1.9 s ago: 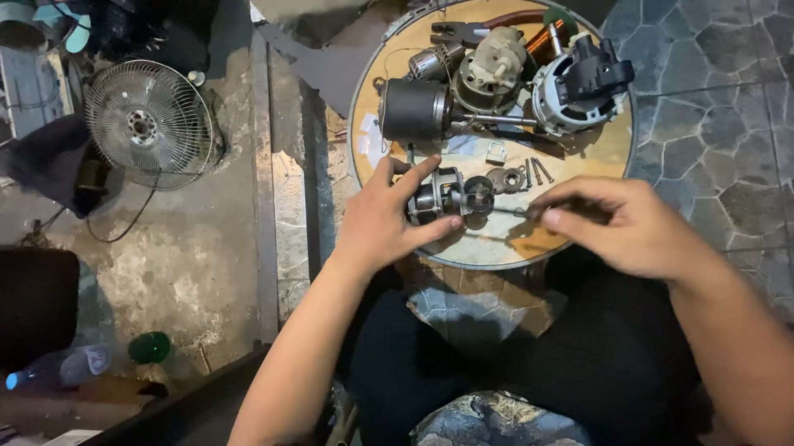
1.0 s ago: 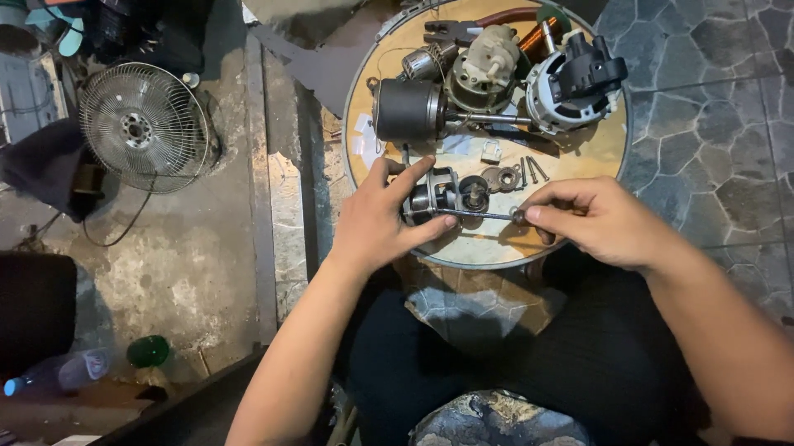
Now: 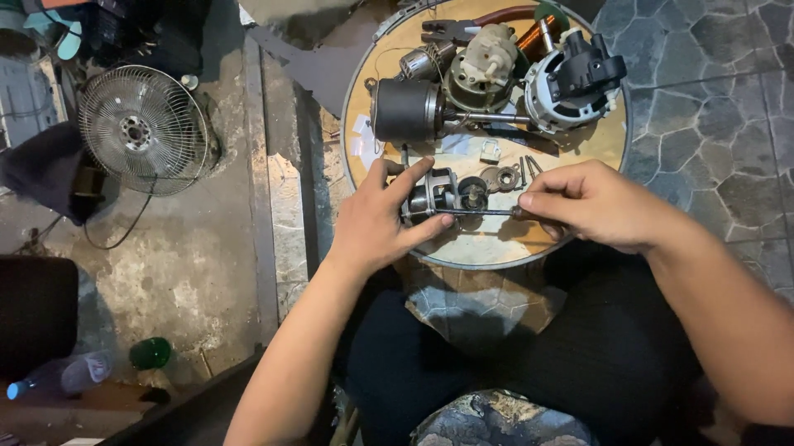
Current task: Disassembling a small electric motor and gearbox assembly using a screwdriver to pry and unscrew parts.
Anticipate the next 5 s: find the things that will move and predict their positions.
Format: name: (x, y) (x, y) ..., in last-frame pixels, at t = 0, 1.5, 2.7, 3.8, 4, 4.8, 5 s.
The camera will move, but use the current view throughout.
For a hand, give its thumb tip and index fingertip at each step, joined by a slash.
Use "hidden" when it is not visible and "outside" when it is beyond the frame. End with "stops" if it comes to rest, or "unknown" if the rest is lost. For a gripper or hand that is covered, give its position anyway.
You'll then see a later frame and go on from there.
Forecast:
right hand: (523, 203)/(529, 225) (520, 204)/(539, 198) (516, 224)/(508, 214) (524, 235)/(518, 214) (534, 220)/(519, 211) (525, 212)/(513, 217) (524, 212)/(509, 219)

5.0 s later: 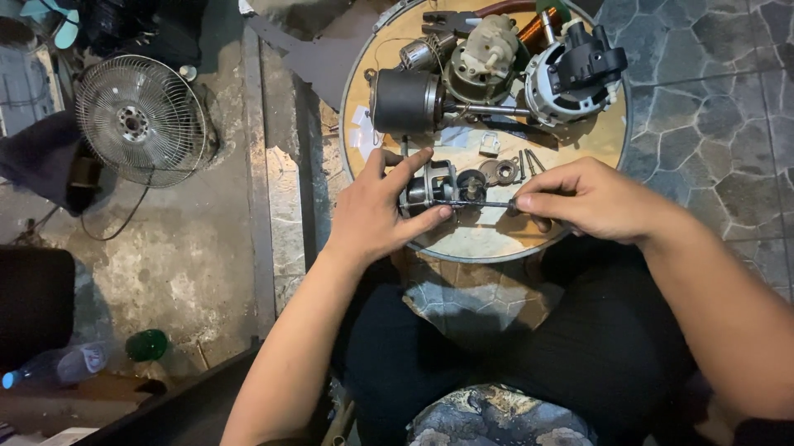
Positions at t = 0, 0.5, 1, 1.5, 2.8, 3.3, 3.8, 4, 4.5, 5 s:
brown-handled screwdriver: (509, 204) (504, 202) (519, 196) (517, 210) (509, 199) (489, 197) (433, 228) (433, 230) (527, 201) (517, 210)
left hand: (447, 209)/(429, 150) (446, 214)/(427, 151) (448, 217)/(428, 150) (440, 209)/(434, 166) (448, 211)/(433, 167) (453, 225)/(429, 153) (444, 223)/(420, 165) (447, 226)/(419, 166) (456, 226)/(426, 163) (456, 223)/(431, 167)
right hand: (522, 204)/(508, 211) (526, 215)/(535, 205) (526, 205)/(517, 193) (535, 215)/(518, 206) (529, 213)/(525, 194) (483, 209)/(480, 192) (445, 215)/(447, 210) (455, 213)/(447, 208) (551, 219)/(531, 191) (540, 218)/(523, 200)

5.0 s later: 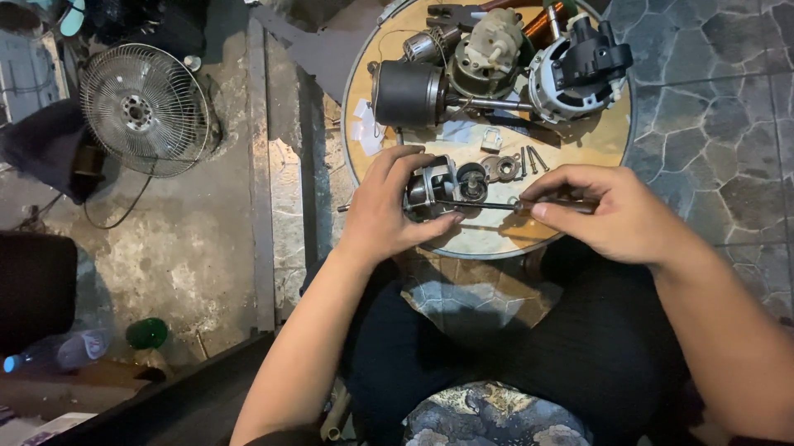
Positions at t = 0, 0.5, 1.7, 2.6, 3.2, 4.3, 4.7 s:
brown-handled screwdriver: (516, 207) (508, 203) (505, 194) (519, 201) (516, 201) (511, 195) (508, 192)
right hand: (539, 215)/(522, 196) (521, 196)/(530, 217) (548, 157)/(538, 182) (533, 215)/(524, 189) (529, 212)/(520, 191) (521, 214)/(536, 204) (528, 203)/(520, 191)

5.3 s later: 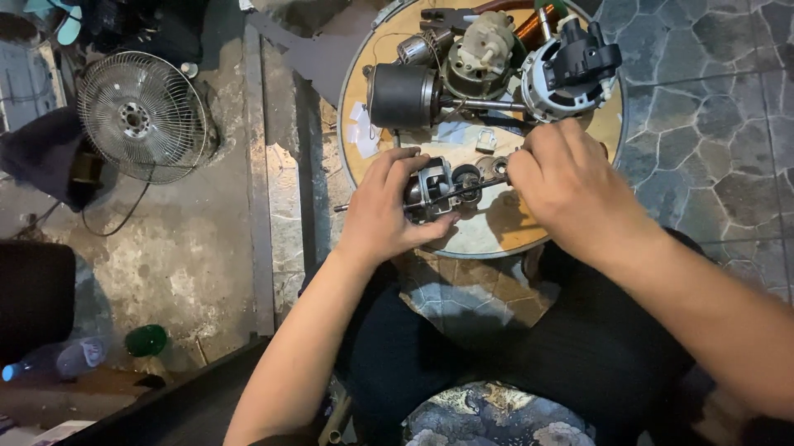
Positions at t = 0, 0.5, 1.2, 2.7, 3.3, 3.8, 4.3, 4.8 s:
brown-handled screwdriver: (499, 181) (514, 185) (513, 200) (436, 205) (420, 205) (486, 189) (519, 199) (514, 200)
left hand: (453, 219)/(423, 161) (453, 218)/(425, 160) (454, 218)/(423, 160) (449, 223)/(422, 157) (438, 225)/(420, 158) (454, 205)/(429, 168) (446, 205)/(434, 163) (439, 208)/(432, 162)
right hand: (553, 157)/(539, 182) (541, 216)/(525, 168) (535, 202)/(516, 191) (459, 205)/(450, 194) (448, 219)/(456, 211) (489, 211)/(493, 179) (541, 205)/(529, 196) (536, 209)/(523, 192)

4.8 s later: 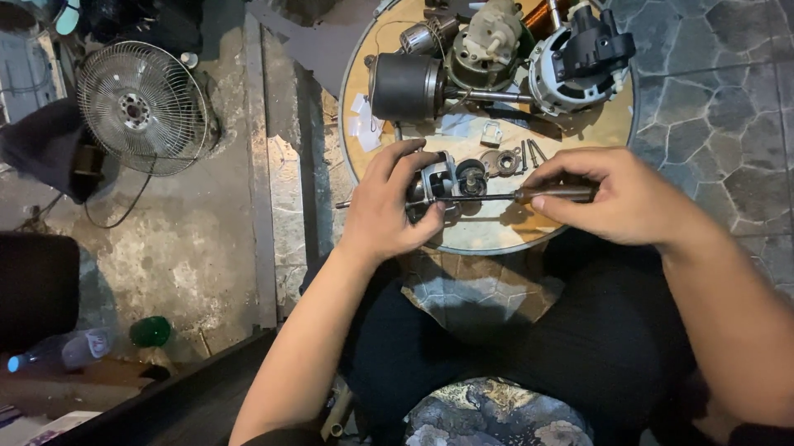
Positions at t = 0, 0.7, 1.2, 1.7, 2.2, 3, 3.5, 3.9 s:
brown-handled screwdriver: (516, 196) (513, 194) (510, 191) (505, 185) (504, 184) (511, 199) (511, 191) (443, 224)
left hand: (440, 204)/(433, 157) (440, 204)/(429, 159) (439, 206)/(428, 159) (438, 203)/(428, 158) (441, 204)/(431, 157) (439, 205)/(431, 158) (437, 205)/(430, 158) (444, 224)/(418, 158)
right hand: (539, 205)/(526, 188) (528, 210)/(524, 194) (527, 204)/(511, 179) (556, 150)/(541, 171) (517, 206)/(491, 164) (523, 205)/(516, 203) (572, 170)/(542, 167) (440, 203)/(447, 196)

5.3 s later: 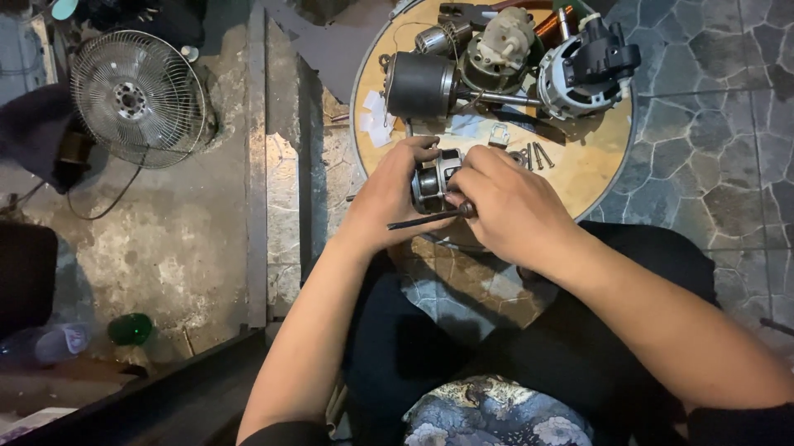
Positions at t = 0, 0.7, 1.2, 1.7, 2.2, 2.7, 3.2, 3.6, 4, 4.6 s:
brown-handled screwdriver: (452, 213) (453, 213) (454, 211) (453, 210) (453, 206) (453, 209) (456, 206) (455, 206) (453, 211) (444, 230)

